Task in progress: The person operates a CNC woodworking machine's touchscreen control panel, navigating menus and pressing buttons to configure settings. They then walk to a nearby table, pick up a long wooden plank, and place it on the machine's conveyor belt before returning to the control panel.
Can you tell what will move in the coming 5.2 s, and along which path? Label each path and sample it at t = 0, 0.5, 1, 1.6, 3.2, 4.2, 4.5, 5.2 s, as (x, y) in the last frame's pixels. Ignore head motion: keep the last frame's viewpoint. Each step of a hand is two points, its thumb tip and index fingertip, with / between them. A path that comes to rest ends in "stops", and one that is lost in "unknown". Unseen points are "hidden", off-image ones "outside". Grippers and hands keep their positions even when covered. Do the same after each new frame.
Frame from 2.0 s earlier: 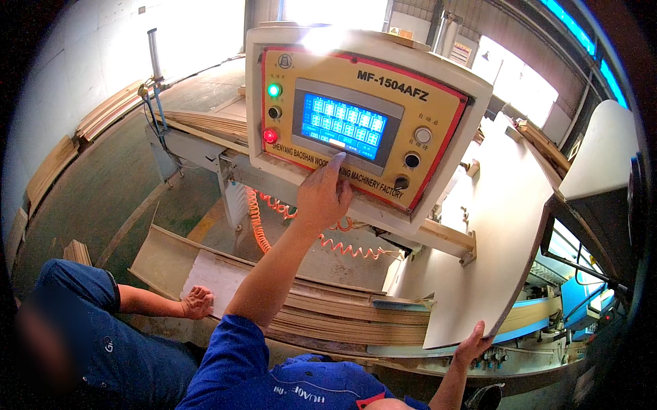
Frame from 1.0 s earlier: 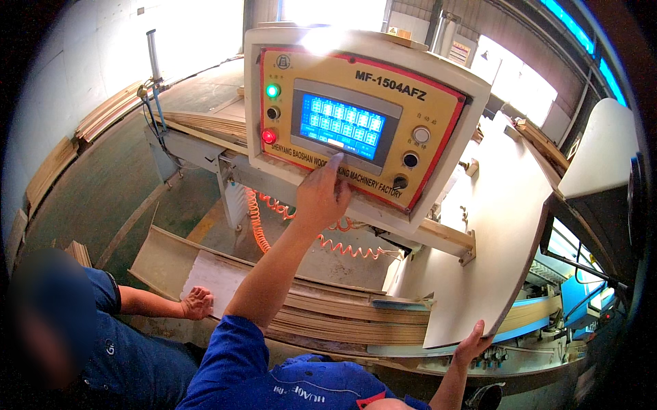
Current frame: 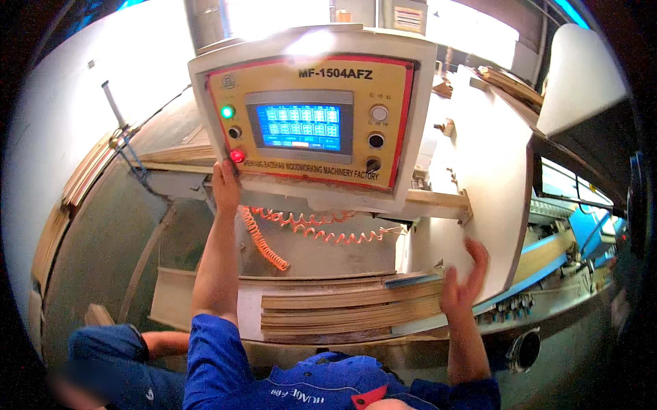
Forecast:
left hand: (228, 163)/(231, 163) (225, 183)/(217, 175) (193, 63)/(194, 60) stops
right hand: (452, 267)/(473, 241) (405, 161)/(411, 158) (407, 159)/(413, 155) (407, 159)/(411, 156) (286, 190)/(287, 152) (304, 181)/(313, 142) (307, 177)/(317, 141) (312, 183)/(319, 153)

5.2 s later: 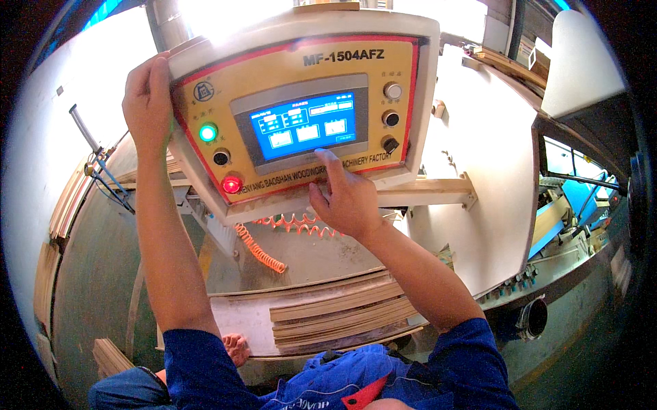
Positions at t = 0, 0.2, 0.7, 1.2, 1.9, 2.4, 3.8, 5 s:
right hand: (316, 186)/(321, 151) (322, 181)/(331, 143) (318, 180)/(327, 140) (318, 179)/(328, 138) (326, 184)/(335, 146) (333, 183)/(342, 148) (324, 172)/(334, 134) (318, 170)/(328, 126)

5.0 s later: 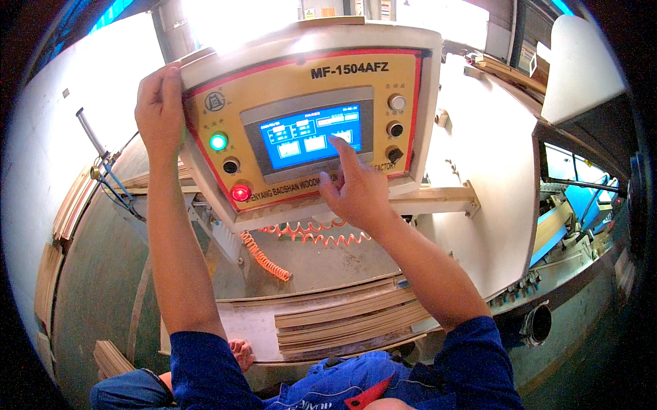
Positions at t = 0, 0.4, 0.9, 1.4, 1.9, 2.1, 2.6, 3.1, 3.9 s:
right hand: (325, 179)/(334, 136) (345, 188)/(354, 153) (349, 188)/(358, 154) (348, 189)/(358, 155) (343, 189)/(353, 154) (343, 190)/(352, 155) (342, 187)/(352, 152) (341, 185)/(350, 151) (337, 188)/(345, 152)

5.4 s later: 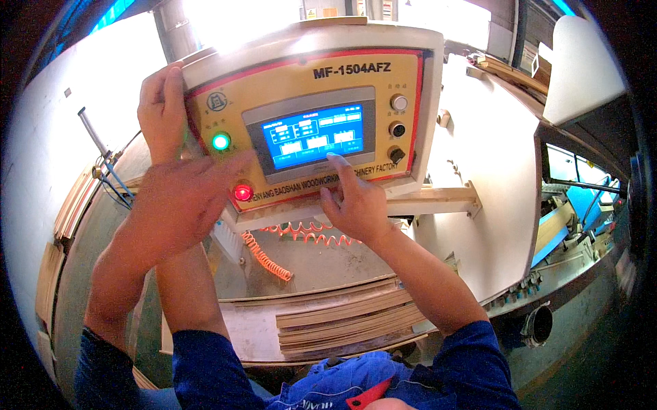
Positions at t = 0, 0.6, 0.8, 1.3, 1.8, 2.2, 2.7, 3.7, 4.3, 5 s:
right hand: (328, 192)/(335, 154) (309, 195)/(315, 157) (308, 196)/(314, 156) (307, 196)/(312, 158) (305, 197)/(311, 157) (311, 198)/(315, 158) (316, 195)/(323, 155) (341, 188)/(350, 153) (339, 189)/(349, 153) (334, 190)/(343, 154)

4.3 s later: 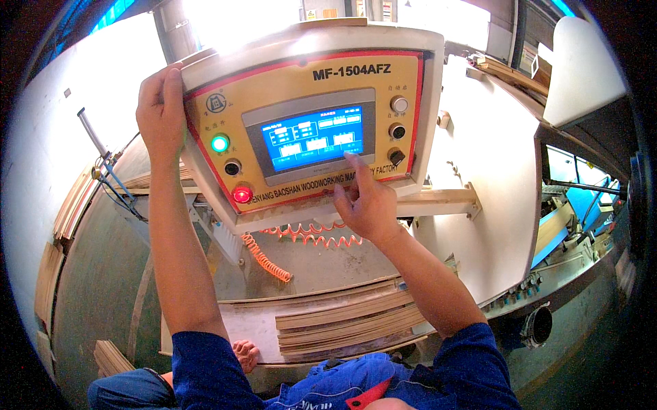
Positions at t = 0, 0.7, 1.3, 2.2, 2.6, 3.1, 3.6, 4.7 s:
right hand: (339, 191)/(350, 155) (335, 191)/(344, 156) (331, 191)/(339, 154) (329, 191)/(337, 153) (339, 197)/(347, 190) (342, 205)/(344, 201) stops

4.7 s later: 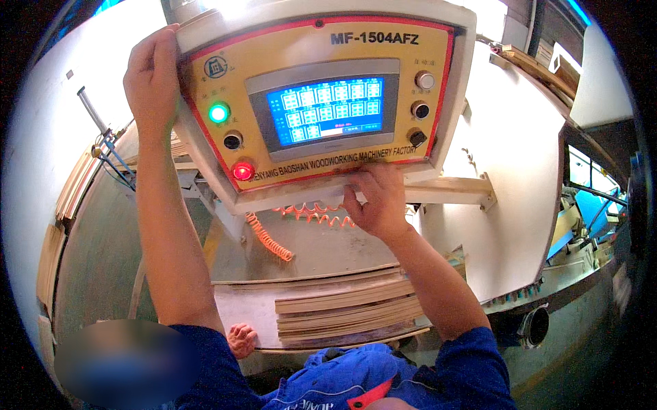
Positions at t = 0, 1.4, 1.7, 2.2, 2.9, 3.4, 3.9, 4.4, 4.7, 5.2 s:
right hand: (354, 191)/(357, 183) (343, 187)/(344, 167) (324, 185)/(327, 150) (322, 182)/(324, 144) (362, 171)/(375, 135) (360, 173)/(372, 138) (339, 168)/(345, 130) (328, 166)/(331, 127) (349, 206)/(355, 184) (428, 291)/(434, 286)

